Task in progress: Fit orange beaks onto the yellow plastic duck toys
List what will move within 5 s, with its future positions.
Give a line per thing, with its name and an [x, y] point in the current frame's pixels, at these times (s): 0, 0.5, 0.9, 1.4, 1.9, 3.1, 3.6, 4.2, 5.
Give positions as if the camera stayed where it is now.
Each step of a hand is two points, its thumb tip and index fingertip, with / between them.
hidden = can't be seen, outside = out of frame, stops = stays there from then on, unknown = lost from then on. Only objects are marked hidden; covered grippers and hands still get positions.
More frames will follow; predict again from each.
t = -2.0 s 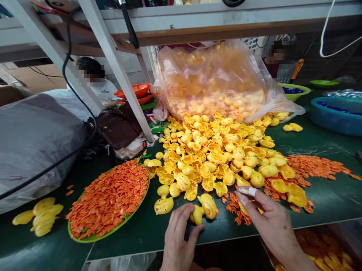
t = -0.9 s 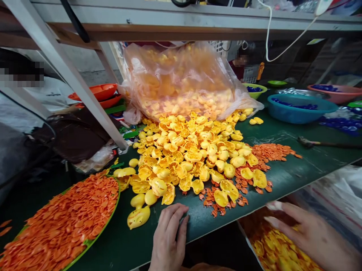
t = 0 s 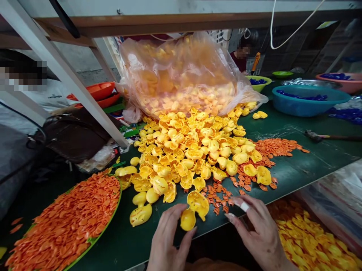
yellow plastic duck shell: [194, 209] [185, 218] [184, 220] [183, 230] [186, 218] [191, 223] [192, 224] [191, 228] [193, 227]
left hand: [192, 228]/[187, 207] [184, 236]/[178, 216] [183, 239]/[177, 217] [171, 231]/[170, 218] [182, 234]/[177, 215] [188, 242]/[187, 225] [198, 246]/[193, 229] [203, 247]/[195, 233] [200, 245]/[190, 215]
right hand: [233, 213]/[234, 200] [221, 218]/[215, 214] [224, 234]/[212, 232] [216, 227]/[212, 225] [209, 222]/[206, 218] [211, 222]/[207, 225] [208, 223]/[203, 225] [202, 226]/[197, 230] [203, 234]/[205, 234]

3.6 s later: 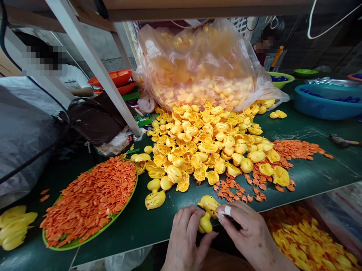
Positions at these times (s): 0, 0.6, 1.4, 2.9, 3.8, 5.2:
yellow plastic duck shell: [208, 212] [206, 215] [206, 215] [188, 206] [193, 203] [192, 204]
left hand: [211, 233]/[206, 216] [215, 235]/[208, 221] [212, 233]/[203, 204] [185, 220]/[177, 201] [185, 220]/[184, 204] [190, 224]/[185, 206]
right hand: [224, 213]/[218, 214] [217, 215]/[211, 218] [215, 223]/[217, 223] [235, 174]/[235, 172] [226, 196]/[221, 191] [251, 181]/[252, 180]

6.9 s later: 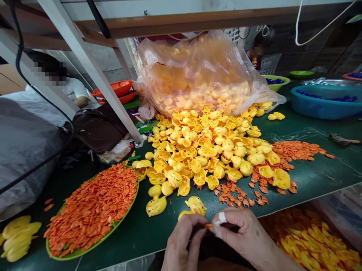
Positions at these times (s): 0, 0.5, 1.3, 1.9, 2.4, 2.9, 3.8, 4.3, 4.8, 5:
yellow plastic duck shell: [193, 208] [196, 212] [198, 214] [198, 211] [219, 224] hidden hidden hidden hidden hidden
small orange beak: [209, 225] [208, 211] hidden hidden hidden hidden hidden hidden hidden hidden
left hand: [200, 228]/[203, 221] [194, 227]/[191, 210] [197, 228]/[195, 203] [198, 225]/[198, 201] [215, 245]/[205, 207] [210, 190]/[219, 181] [181, 225]/[174, 206] [192, 230]/[190, 210] stops
right hand: [213, 225]/[211, 231] [212, 212]/[208, 215] [211, 210]/[212, 215] [207, 208]/[210, 221] [225, 225]/[219, 205] unknown

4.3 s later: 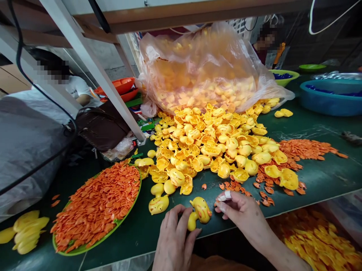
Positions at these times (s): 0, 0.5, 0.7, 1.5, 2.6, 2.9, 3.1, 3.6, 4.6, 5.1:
yellow plastic duck shell: [199, 212] [198, 213] [198, 214] [193, 214] [193, 211] [198, 214] [198, 213] [197, 220] [195, 220] [249, 240]
small orange beak: [215, 205] [214, 207] [214, 209] [213, 210] [213, 210] [213, 210] [213, 210] [213, 210] [212, 217] [211, 212]
small orange beak: hidden hidden hidden hidden hidden [233, 195] [216, 222] hidden hidden hidden
left hand: [195, 229]/[192, 210] [196, 232]/[192, 211] [196, 232]/[192, 211] [192, 231]/[186, 211] [192, 229]/[186, 209] [195, 229]/[192, 209] [195, 230]/[193, 210] [201, 233]/[191, 204] [193, 233]/[186, 206] [201, 238]/[192, 208]
right hand: [216, 201]/[216, 203] [215, 204]/[214, 202] [216, 206]/[213, 206] [249, 184]/[246, 183] [259, 177]/[257, 181] [236, 197]/[231, 192] [216, 217]/[215, 220] [212, 209]/[212, 212] [215, 211]/[212, 214] [242, 237]/[232, 217]

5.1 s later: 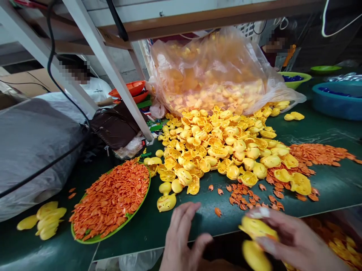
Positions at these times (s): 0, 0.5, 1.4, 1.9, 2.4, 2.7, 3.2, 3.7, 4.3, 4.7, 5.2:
yellow plastic duck shell: [182, 180] [185, 176] [196, 227] [208, 215] [208, 215] [208, 214] [208, 213] [201, 216] [197, 216] [210, 209] [210, 209]
small orange beak: [218, 212] [218, 212] [221, 214] [218, 210] hidden hidden hidden [211, 213] [207, 214] hidden hidden
left hand: [209, 235]/[200, 205] [188, 182]/[184, 166] [200, 238]/[193, 208] [211, 223]/[204, 200] [211, 224]/[205, 201] [210, 223]/[204, 201] [210, 222]/[205, 199] [204, 223]/[196, 201] [197, 232]/[189, 206] [213, 223]/[207, 200] [210, 225]/[206, 200]

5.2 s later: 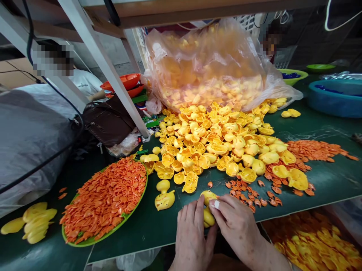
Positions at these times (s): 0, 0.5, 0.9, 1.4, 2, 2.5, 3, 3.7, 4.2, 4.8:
yellow plastic duck shell: [189, 182] [189, 182] [189, 182] [189, 182] [189, 182] [189, 182] [189, 182] [189, 182] [191, 181] [199, 210]
left hand: [209, 222]/[205, 198] [212, 221]/[204, 197] [214, 223]/[203, 197] [207, 216]/[201, 199] [215, 225]/[206, 198] [213, 226]/[207, 199] [210, 222]/[203, 197] [219, 236]/[212, 206] [190, 192]/[191, 186] [190, 203]/[190, 191]
right hand: [217, 204]/[211, 208] [220, 203]/[213, 206] [219, 203]/[214, 205] [218, 200]/[210, 205] [226, 202]/[216, 209] [219, 209]/[218, 221] [217, 205]/[218, 211] unknown

